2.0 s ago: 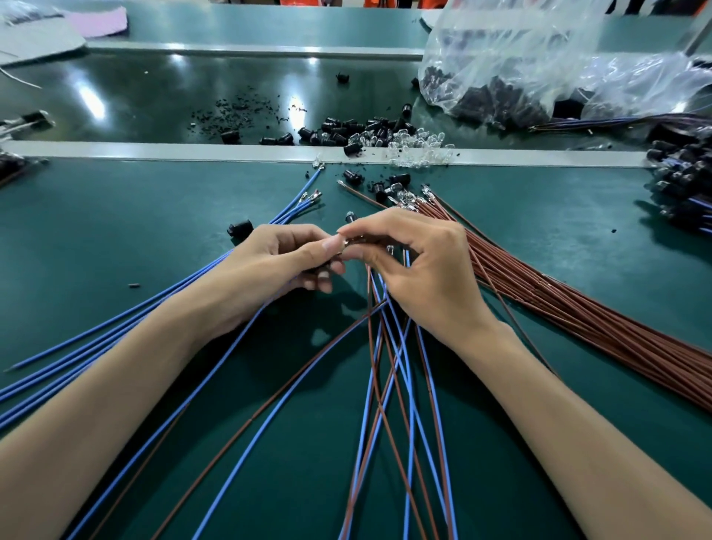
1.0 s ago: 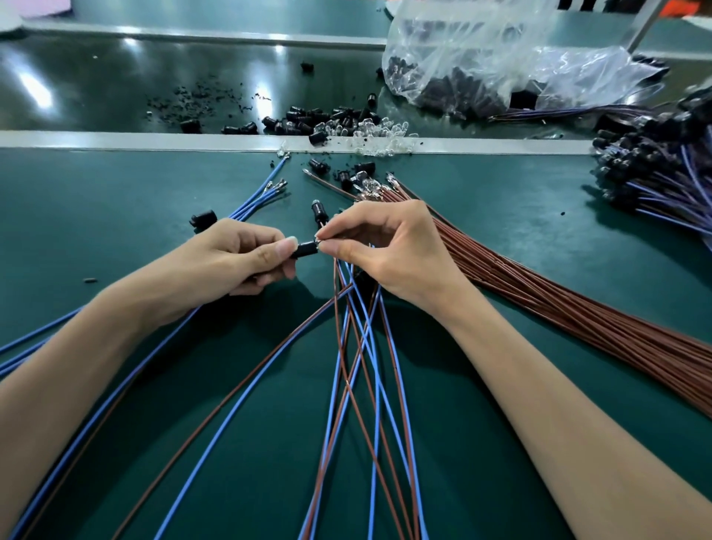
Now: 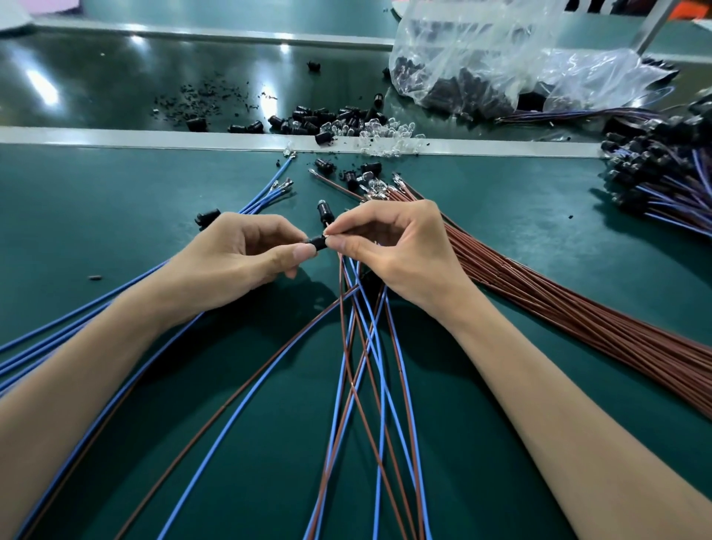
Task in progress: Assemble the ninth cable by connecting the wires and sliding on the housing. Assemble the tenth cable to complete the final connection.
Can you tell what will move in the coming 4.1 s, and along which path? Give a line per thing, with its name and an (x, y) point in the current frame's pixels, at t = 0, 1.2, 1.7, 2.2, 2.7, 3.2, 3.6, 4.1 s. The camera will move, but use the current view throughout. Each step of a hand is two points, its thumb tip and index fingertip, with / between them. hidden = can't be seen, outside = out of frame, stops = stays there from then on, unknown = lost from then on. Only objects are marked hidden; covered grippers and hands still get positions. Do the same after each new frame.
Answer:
blue and brown cable with black socket: (145, 372) (127, 387) (143, 378) (238, 362) (288, 381) (288, 375) (295, 375) (295, 375)
black plastic socket housing: (372, 168) (372, 168) (372, 168) (372, 168) (372, 168) (367, 166) (328, 206) hidden
left hand: (314, 247)/(317, 257) (313, 240)/(312, 267) (318, 241)/(305, 284) (327, 260)/(325, 301) (328, 283)/(280, 291) (336, 252)/(297, 297) (337, 216)/(327, 173) (333, 210)/(306, 215)
right hand: (326, 242)/(326, 228) (320, 245)/(318, 217) (308, 259)/(318, 253) (340, 221)/(343, 202) (340, 217)/(337, 208) (365, 170)/(356, 154) (316, 196)/(335, 194) (399, 179)/(400, 165)

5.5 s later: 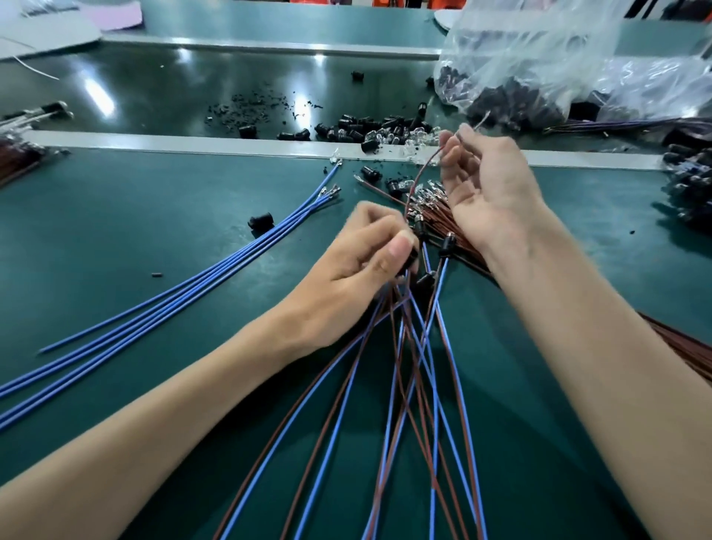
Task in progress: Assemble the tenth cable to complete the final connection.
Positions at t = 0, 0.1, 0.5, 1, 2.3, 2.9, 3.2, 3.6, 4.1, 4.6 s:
black plastic socket housing: (408, 257) (390, 237) (385, 250) (396, 252) (375, 236) (380, 231) (391, 245) (386, 243) stops
brown wire with metal terminal: (405, 239) (389, 267) (388, 216) (459, 191) (521, 195) (531, 186) (521, 196) (524, 197) (529, 199) (518, 213)
left hand: (401, 236)/(421, 259) (382, 219)/(399, 245) (382, 222)/(399, 265) (397, 228)/(392, 265) (398, 251)/(391, 225) (392, 234)/(385, 225) (408, 253)/(404, 248) (402, 251)/(393, 244) (394, 252)/(396, 237) (394, 254)/(402, 245)
right hand: (451, 132)/(448, 131) (450, 134)/(448, 135) (475, 129)/(458, 131) (416, 193)/(405, 209) (403, 209)/(412, 208) (416, 204)/(430, 204) (397, 218)/(409, 218) (396, 215)/(410, 216) (399, 208)/(413, 211) (377, 232)/(389, 233)

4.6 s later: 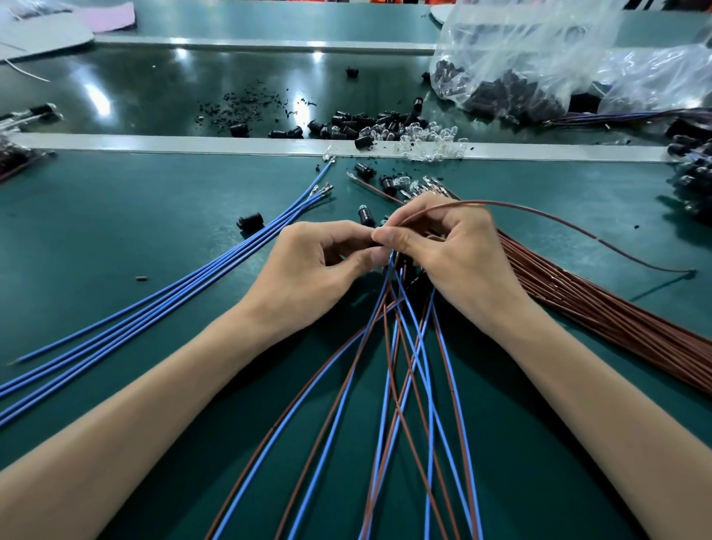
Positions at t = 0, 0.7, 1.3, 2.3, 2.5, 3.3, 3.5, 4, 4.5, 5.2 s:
black plastic socket housing: (376, 243) (383, 249) (389, 250) (385, 246) (383, 248) (288, 220) (299, 204) (368, 234) (376, 251) (363, 226)
brown wire with metal terminal: (517, 207) (461, 181) (400, 233) (359, 314) (353, 337) (211, 354) (223, 347) (284, 339) (300, 342) (298, 333)
blue wire with metal terminal: hidden hidden hidden hidden hidden hidden (317, 188) (388, 228) (401, 223) (449, 183)
left hand: (388, 252)/(396, 243) (401, 258)/(397, 258) (402, 260)/(390, 266) (404, 257)/(389, 257) (403, 260)/(386, 263) (295, 215)/(283, 206) (315, 204)/(299, 202) (388, 251)/(372, 241) (390, 268)/(384, 265) (380, 240)/(371, 232)
right hand: (370, 230)/(381, 231) (417, 180)/(415, 214) (432, 163)/(418, 192) (390, 206)/(385, 223) (379, 223)/(378, 235) (378, 218)/(371, 236) (379, 218)/(372, 238) (430, 174)/(420, 191) (443, 168)/(436, 187) (457, 166)/(453, 181)

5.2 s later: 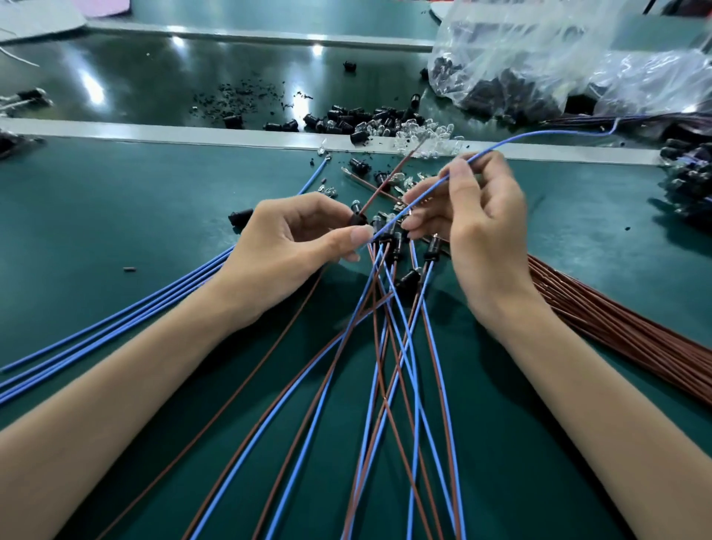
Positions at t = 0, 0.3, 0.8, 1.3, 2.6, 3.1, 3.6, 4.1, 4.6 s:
black plastic socket housing: (355, 222) (353, 226) (356, 231) (358, 229) (367, 232) (366, 231) (370, 232) stops
brown wire with metal terminal: (287, 328) (276, 335) (269, 338) (270, 339) (269, 347) (238, 355) (235, 360) stops
blue wire with metal terminal: (443, 180) (507, 142) (531, 139) (533, 144) (477, 155) (481, 178) (483, 177) (485, 179) (489, 175)
left hand: (372, 237)/(363, 228) (374, 237)/(357, 225) (376, 243)/(360, 231) (377, 239)/(361, 233) (375, 234)/(377, 240) (378, 249)/(373, 229) (371, 236)/(380, 246) (371, 238)/(382, 249) (380, 251)/(379, 236)
right hand: (451, 163)/(446, 178) (453, 155)/(473, 148) (446, 158)/(469, 149) (455, 157)/(476, 149) (379, 207)/(380, 205) (380, 208)/(389, 209) (377, 212)/(381, 217) (375, 214)/(381, 216) (381, 203)/(390, 210)

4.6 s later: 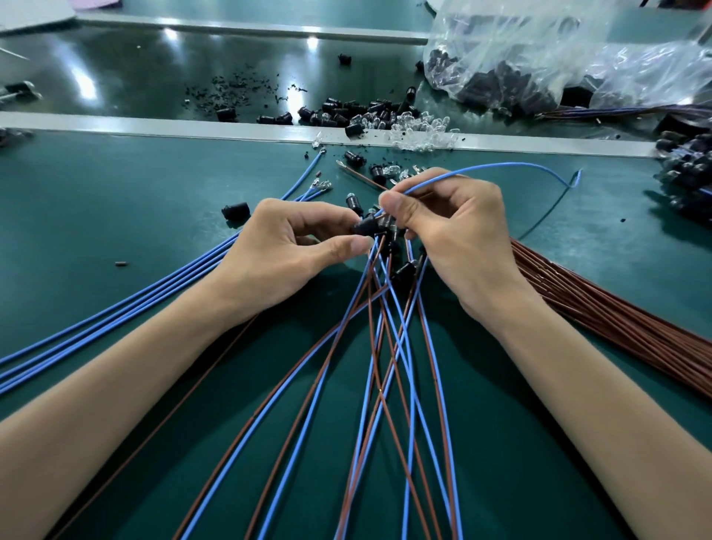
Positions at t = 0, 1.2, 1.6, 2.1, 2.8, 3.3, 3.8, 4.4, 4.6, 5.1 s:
black plastic socket housing: (366, 226) (364, 216) (359, 221) (369, 216) (364, 220) (365, 221) (363, 223) (363, 225) (366, 230) (349, 217)
brown wire with metal terminal: (226, 354) (227, 354) (226, 355) (225, 356) (224, 359) (223, 360) (222, 359) (230, 359) (228, 360) (207, 375)
blue wire with metal terminal: (484, 166) (491, 171) (492, 180) (494, 177) (492, 179) (491, 175) (490, 191) (498, 178) (524, 179) (509, 207)
left hand: (374, 244)/(374, 228) (368, 226)/(367, 226) (351, 205)/(370, 241) (367, 225)/(364, 213) (364, 223)/(370, 227) (366, 224)/(370, 226) (368, 233)/(366, 227) (372, 229)/(365, 230) (376, 237)/(365, 227) (358, 218)/(350, 205)
right hand: (376, 196)/(385, 202) (380, 186)/(387, 196) (374, 195)/(380, 200) (376, 195)/(382, 196) (371, 191)/(379, 198) (371, 187)/(381, 196) (358, 203)/(362, 210) (423, 154)/(414, 179) (367, 200)/(383, 214) (444, 140)/(412, 191)

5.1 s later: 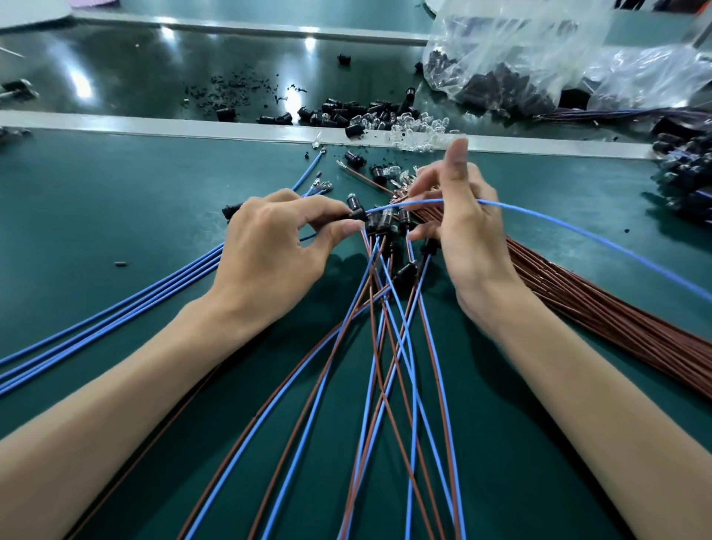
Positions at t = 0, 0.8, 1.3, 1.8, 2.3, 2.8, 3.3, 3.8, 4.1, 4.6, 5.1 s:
black plastic socket housing: (352, 216) (335, 203) (335, 201) (336, 202) (339, 204) (337, 219) (339, 216) (329, 225) (331, 227) (330, 225) (315, 213)
brown wire with metal terminal: (209, 375) (199, 381) (203, 377) (179, 396) hidden hidden hidden hidden (207, 272) (206, 275) (199, 277)
blue wire with metal terminal: (512, 207) (473, 168) (433, 182) (389, 187) (357, 198) (208, 245) (185, 247) (168, 250) (169, 254) (160, 255) (140, 261)
left hand: (361, 217)/(352, 204) (340, 205)/(335, 192) (336, 202)/(335, 189) (338, 205)/(334, 191) (340, 208)/(337, 196) (343, 218)/(343, 205) (340, 217)/(342, 205) (346, 222)/(337, 219) (346, 220)/(343, 220) (354, 221)/(347, 219) (345, 209)/(345, 205)
right hand: (447, 140)/(415, 191) (409, 165)/(414, 181) (412, 157)/(411, 190) (404, 169)/(404, 177) (421, 159)/(421, 171) (397, 182)/(404, 178) (392, 191)/(386, 178) (361, 214)/(364, 202) (359, 222)/(361, 215) (373, 178)/(375, 174) (408, 162)/(401, 164)

